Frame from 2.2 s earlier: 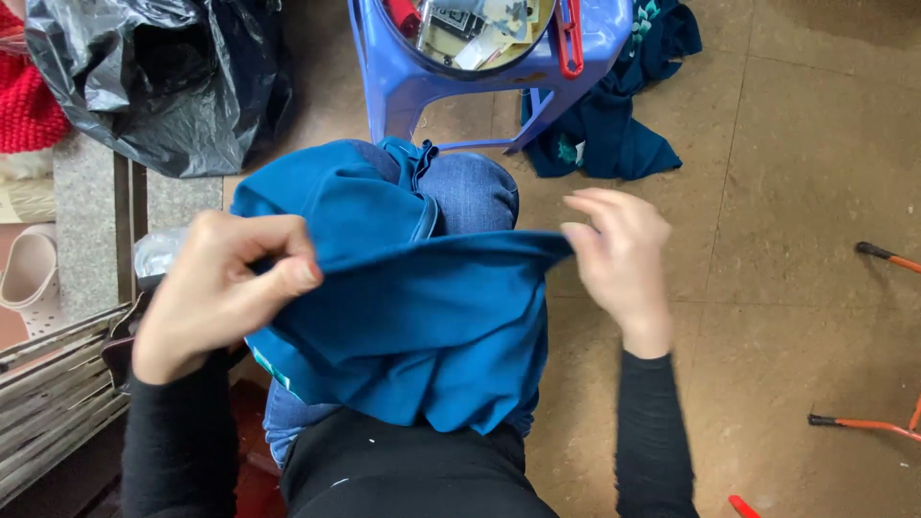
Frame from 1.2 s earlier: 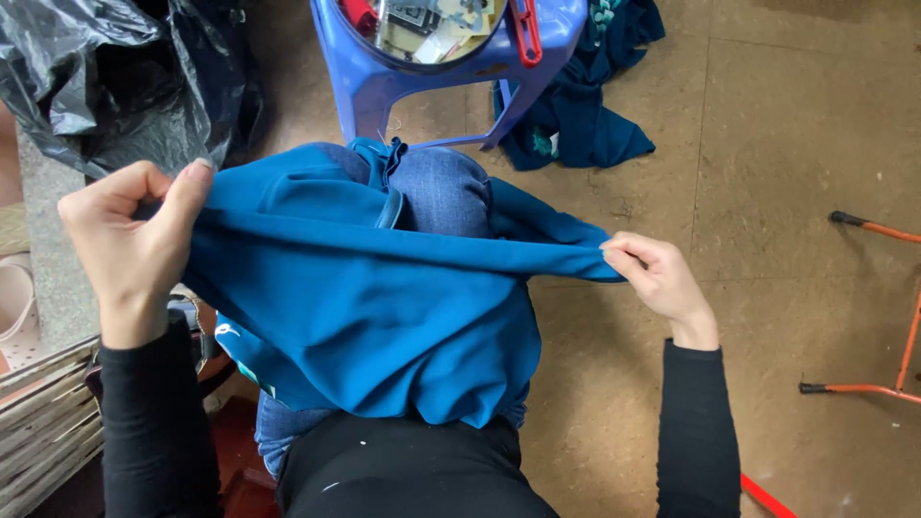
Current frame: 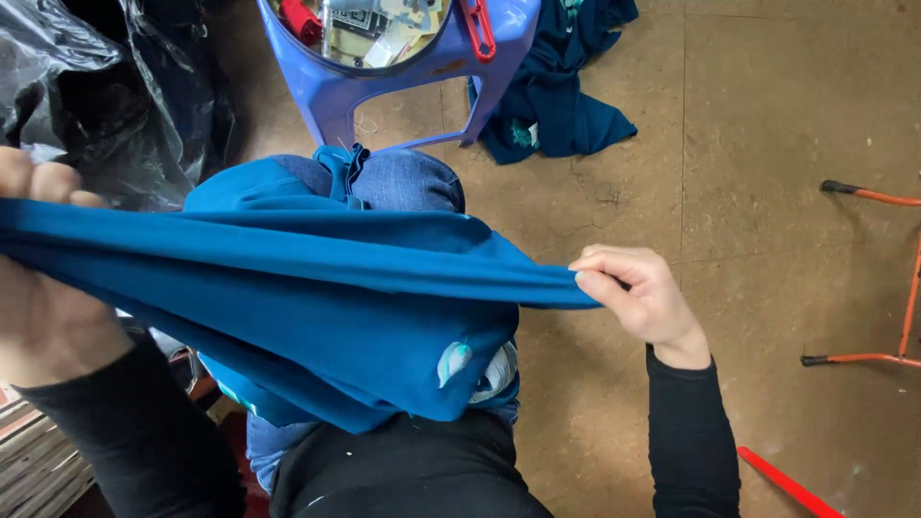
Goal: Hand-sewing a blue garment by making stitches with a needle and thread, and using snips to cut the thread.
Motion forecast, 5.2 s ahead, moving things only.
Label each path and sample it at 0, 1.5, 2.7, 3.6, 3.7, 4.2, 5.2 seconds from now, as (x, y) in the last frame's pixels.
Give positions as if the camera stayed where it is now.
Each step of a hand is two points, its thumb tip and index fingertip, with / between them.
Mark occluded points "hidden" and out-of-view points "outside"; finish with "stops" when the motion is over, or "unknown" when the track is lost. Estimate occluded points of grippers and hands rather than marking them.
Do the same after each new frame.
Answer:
blue garment: (353, 295) (392, 311) (331, 322) (317, 341) (304, 353) (345, 312) (335, 294)
left hand: outside (428, 378)/(396, 335) (303, 293)/(296, 245) (250, 306)/(246, 284) (253, 324)/(223, 274) (196, 278)/(194, 284) (499, 259)/(484, 294)
right hand: (582, 282)/(573, 285) (576, 340)/(573, 325) (358, 272)/(331, 242) (294, 306)/(278, 284) (288, 306)/(292, 307) (562, 248)/(554, 244) (522, 259)/(510, 269)

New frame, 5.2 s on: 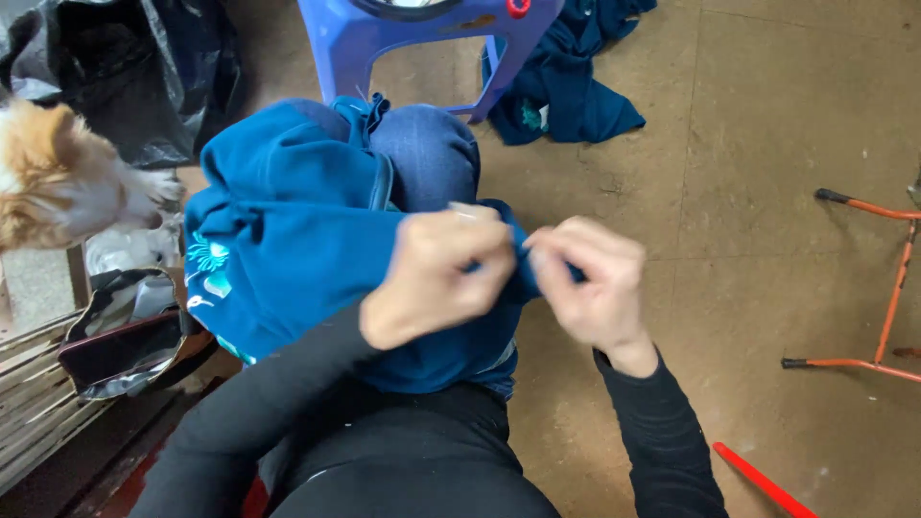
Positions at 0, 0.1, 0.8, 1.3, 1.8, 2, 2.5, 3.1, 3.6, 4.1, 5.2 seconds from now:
blue garment: (345, 266) (339, 258) (404, 257) (395, 263) (400, 247) (341, 241) (322, 231) (324, 215) (348, 231) (331, 237) (325, 240)
red thread snips: (518, 7) (518, 7) (518, 7) (518, 7) (518, 7) hidden hidden hidden outside outside (486, 286)
left hand: (515, 241)/(498, 275) (472, 223)/(457, 260) (313, 130)/(267, 182) (285, 115)/(277, 177) (391, 234)/(368, 201) (453, 267)/(439, 214) (412, 284)/(381, 201) (406, 272)/(366, 221) (404, 259)/(405, 228) (396, 263)/(399, 222) (430, 292)/(424, 244)
right hand: (537, 244)/(524, 254) (544, 241)/(532, 243) (591, 266)/(582, 266) (577, 236)/(577, 243) (516, 288)/(544, 290) (481, 333)/(509, 335) (440, 280)/(434, 235) (442, 252)/(449, 253) outside outside (472, 305)/(497, 297)

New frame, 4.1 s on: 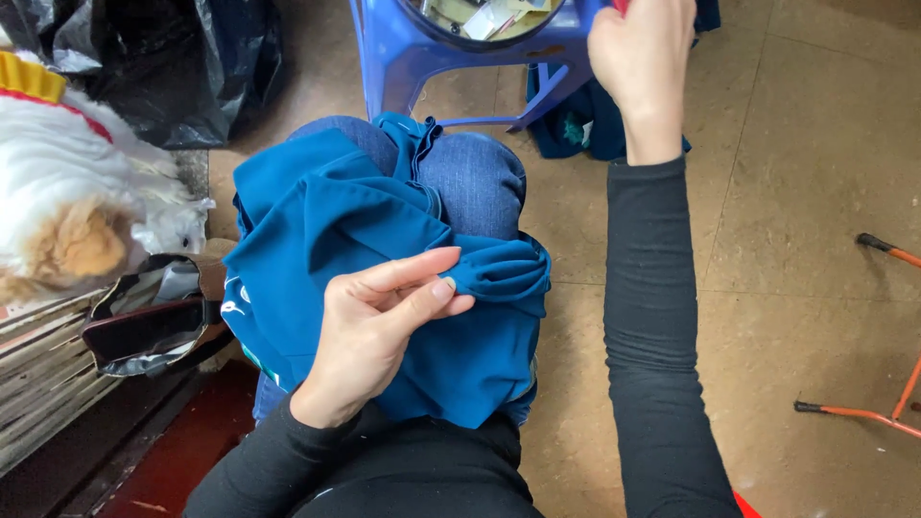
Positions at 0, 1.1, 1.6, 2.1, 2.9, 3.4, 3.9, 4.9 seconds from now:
blue garment: (381, 259) (379, 266) (384, 267) (380, 260) (413, 267) (439, 284) (434, 314) (403, 273)
red thread snips: (619, 7) (535, 334) (557, 326) (536, 318) (642, 48) (597, 25) stops
left hand: (444, 294)/(451, 250) (478, 330)/(479, 283) (480, 328)/(483, 284) (482, 309)/(476, 249) (468, 272)/(483, 246) (484, 290)/(466, 276) (371, 282)/(318, 307) unknown
right hand: (627, 18)/outside (513, 343)/(540, 339) (528, 331)/(547, 324) (511, 319)/(535, 327) (625, 57)/outside (557, 311)/(564, 296) (502, 298)/(509, 310) (633, 295)/(636, 325)

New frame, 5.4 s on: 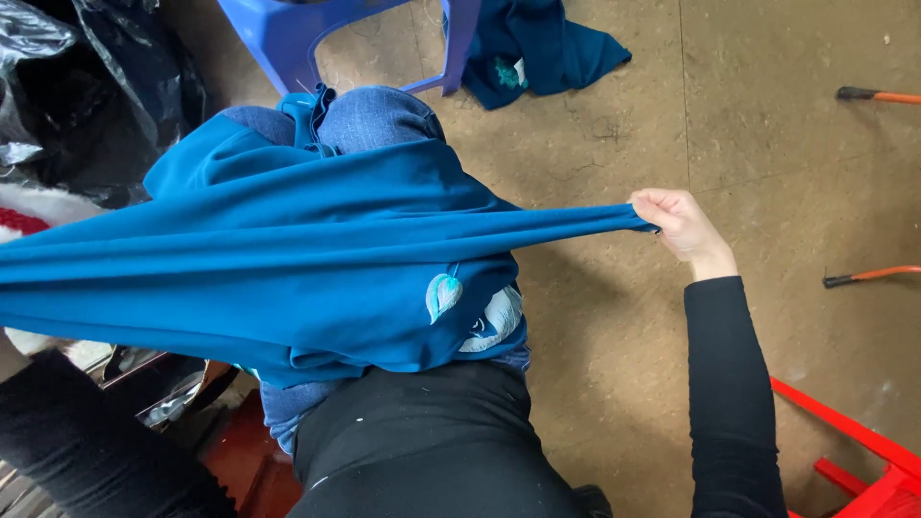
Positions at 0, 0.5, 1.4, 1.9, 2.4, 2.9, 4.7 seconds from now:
blue garment: (345, 252) (316, 254) (319, 285) (310, 298) (345, 264) (372, 273) (339, 229)
right hand: (635, 198)/(629, 208) (594, 211)/(615, 196) (334, 299)/(309, 257) (315, 288)/(325, 290) (597, 219)/(587, 217) (593, 232)/(586, 236) (624, 224)/(621, 224)

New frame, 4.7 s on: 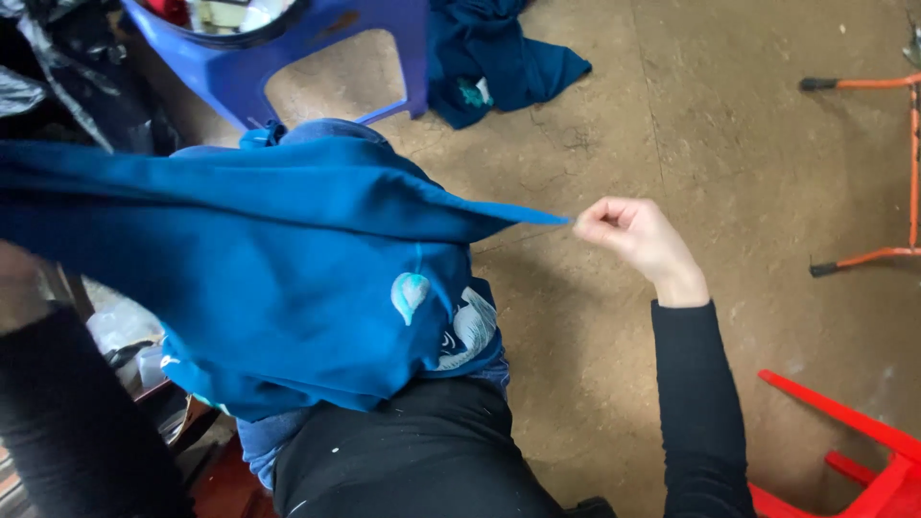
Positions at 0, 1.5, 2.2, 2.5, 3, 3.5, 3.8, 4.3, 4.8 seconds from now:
blue garment: (302, 266) (260, 296) (260, 319) (278, 325) (281, 308) (284, 296) (281, 294) (252, 292) (242, 278)
sewing needle with thread: hidden hidden hidden hidden hidden (250, 197) (267, 225) (297, 275) (329, 327)
left hand: outside/(26, 169) (243, 301)/(200, 324) (332, 302)/(308, 330) (347, 315)/(338, 320) (361, 320)/(345, 330) (376, 317)/(357, 340) (369, 321)/(352, 344) (329, 333)/(295, 338) (298, 335)/(271, 343)
right hand: (583, 233)/(580, 234) (508, 364)/(515, 392) (164, 303)/(121, 305) (156, 274)/(153, 274) (235, 271)/(196, 239) (289, 159)/(296, 126) (327, 185)/(305, 142) (284, 217)/(266, 199) (340, 339)/(331, 319)

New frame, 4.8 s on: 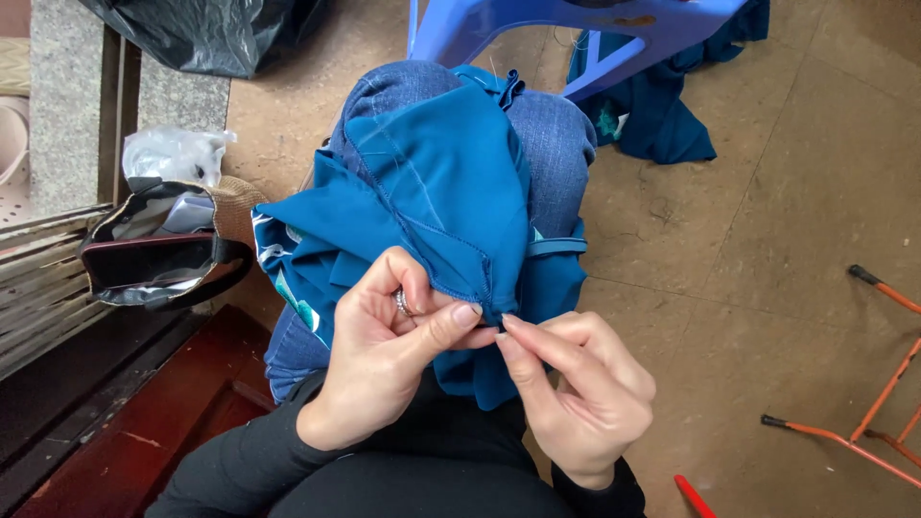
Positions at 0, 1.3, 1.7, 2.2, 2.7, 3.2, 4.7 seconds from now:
blue garment: (424, 230) (434, 226) (429, 223) (429, 237) (440, 237) (441, 227) (443, 222)
sewing needle with thread: (499, 325) (493, 324) (490, 325) (762, 375) (598, 335) (490, 309) (523, 301)
left hand: (459, 316)/(420, 308) (466, 314)/(426, 301) (463, 322)/(422, 305) (451, 312)/(401, 295) (457, 304)/(401, 291) (458, 308)/(406, 287) (471, 293)/(424, 309)
right hand: (500, 340)/(514, 321) (503, 334)/(511, 323) (467, 343)/(539, 317) (719, 368)/(770, 355) (831, 470)/(865, 443) (499, 327)/(512, 304) (540, 301)/(552, 307)

